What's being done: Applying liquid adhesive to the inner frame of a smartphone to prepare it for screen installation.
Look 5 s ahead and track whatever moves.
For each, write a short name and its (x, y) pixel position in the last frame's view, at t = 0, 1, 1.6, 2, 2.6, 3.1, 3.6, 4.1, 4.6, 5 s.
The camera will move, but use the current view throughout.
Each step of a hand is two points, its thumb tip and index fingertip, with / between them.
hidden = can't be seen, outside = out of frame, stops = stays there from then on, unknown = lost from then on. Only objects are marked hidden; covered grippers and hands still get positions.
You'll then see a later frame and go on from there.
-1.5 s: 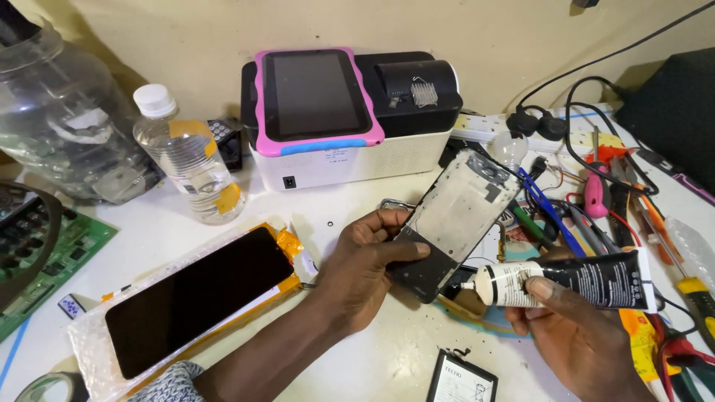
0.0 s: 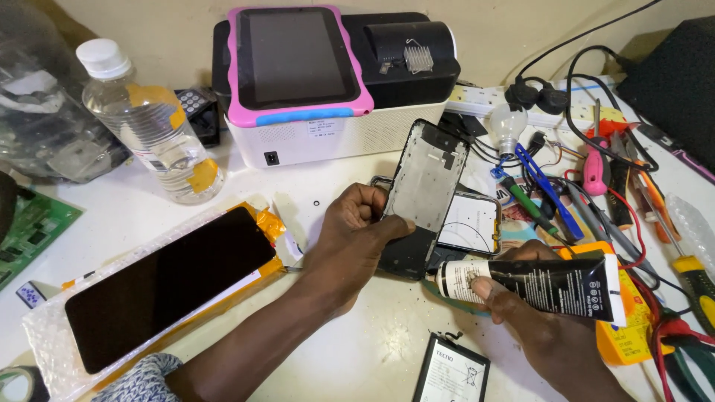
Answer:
black and silver smartphone inner frame: (422, 201) (423, 201) (422, 201) (422, 201) (415, 228) (415, 244) stops
black and white adhesive tube: (527, 286) (530, 285) (530, 286) (526, 287) (544, 272) (534, 285) (534, 290) (534, 290) (534, 290) (530, 294)
left hand: (409, 224)/(384, 208) (410, 225)/(385, 209) (410, 225)/(386, 208) (410, 224)/(387, 209) (418, 231)/(388, 222) (420, 229)/(384, 238) (417, 235)/(385, 239) (415, 234)/(379, 237) stops
right hand: (487, 288)/(516, 304) (486, 288)/(514, 317) (486, 296)/(485, 299) (483, 287)/(504, 285) (502, 277)/(515, 258) (480, 290)/(501, 275) (478, 296)/(488, 308) (477, 294)/(486, 319) (477, 300)/(488, 312) (476, 301)/(486, 306)

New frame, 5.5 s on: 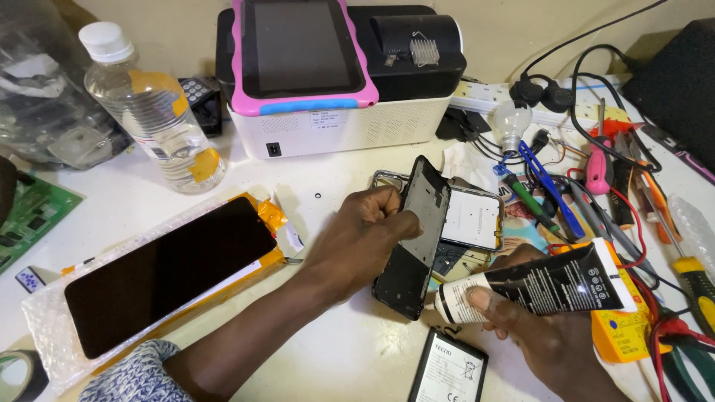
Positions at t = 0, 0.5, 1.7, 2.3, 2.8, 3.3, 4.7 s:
right hand: (480, 292)/(491, 304) (482, 291)/(496, 301) (483, 283)/(494, 276) (477, 281)/(496, 319) (485, 276)/(496, 274) (483, 280)/(494, 282) (482, 280)/(499, 286)

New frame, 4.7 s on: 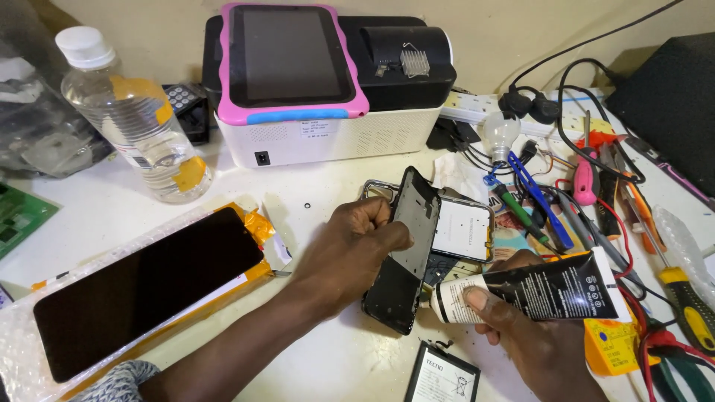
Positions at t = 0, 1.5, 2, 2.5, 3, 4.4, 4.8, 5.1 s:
black and white adhesive tube: (527, 293) (529, 283) (530, 283) (531, 283) (533, 280) stops
right hand: (472, 291)/(489, 297) (476, 285)/(487, 322) (477, 282)/(481, 292) (478, 298)/(481, 305) (479, 279)/(503, 285) (482, 274)/(495, 272) (482, 271)/(491, 292) (478, 273)/(494, 284)

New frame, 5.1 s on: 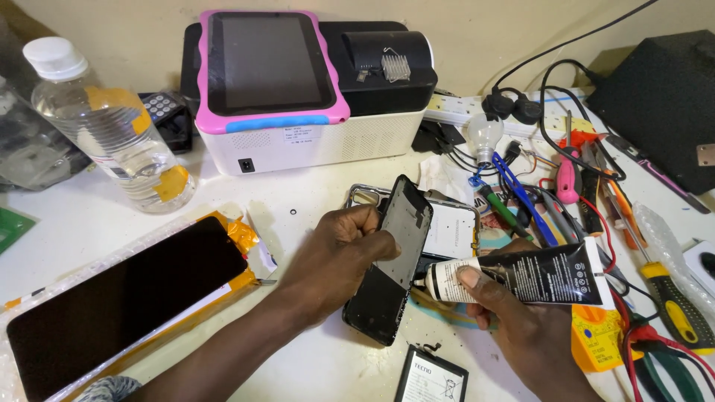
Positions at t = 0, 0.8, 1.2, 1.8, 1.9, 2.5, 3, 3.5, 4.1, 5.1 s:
left hand: (395, 243)/(356, 247) (396, 245)/(355, 246) (396, 246)/(355, 247) (394, 244)/(355, 245) (395, 245)/(356, 246) (396, 245)/(354, 246) (396, 245)/(354, 246) (395, 245)/(354, 245) (395, 244)/(354, 246) (397, 257)/(353, 252)
right hand: (464, 274)/(481, 284) (474, 266)/(486, 269) (473, 264)/(482, 276) (472, 269)/(479, 278) (469, 270)/(475, 278) (473, 267)/(484, 274) (470, 274)/(484, 288) (469, 280)/(484, 282) (466, 275)/(483, 282) (471, 270)/(474, 276)

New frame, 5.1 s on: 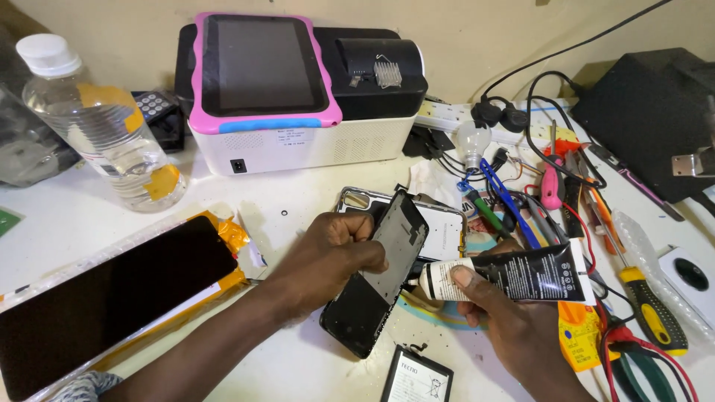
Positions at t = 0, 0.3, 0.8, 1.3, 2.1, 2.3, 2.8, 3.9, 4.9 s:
right hand: (458, 272)/(462, 279) (460, 274)/(464, 285) (459, 276)/(466, 280) (462, 267)/(468, 276) (461, 302)/(458, 273) (466, 266)/(468, 279) (469, 262)/(466, 277) (470, 262)/(465, 277) (466, 268)/(473, 279)

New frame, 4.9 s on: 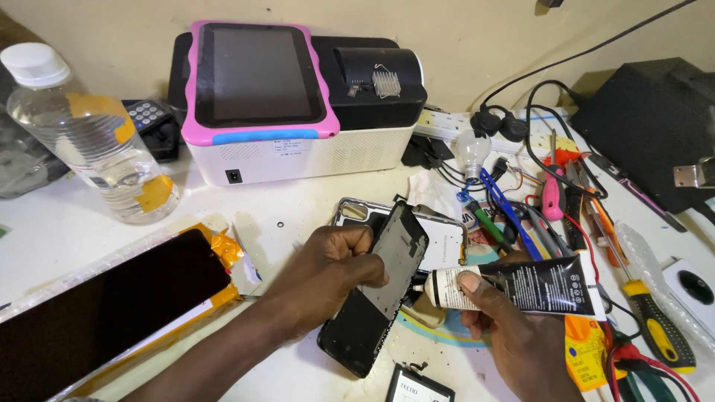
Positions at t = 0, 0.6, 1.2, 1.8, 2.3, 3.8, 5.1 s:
right hand: (467, 281)/(475, 293) (463, 281)/(473, 290) (478, 273)/(487, 290) (476, 270)/(478, 277) (476, 273)/(479, 293) (473, 271)/(478, 289) (479, 277)/(476, 284)

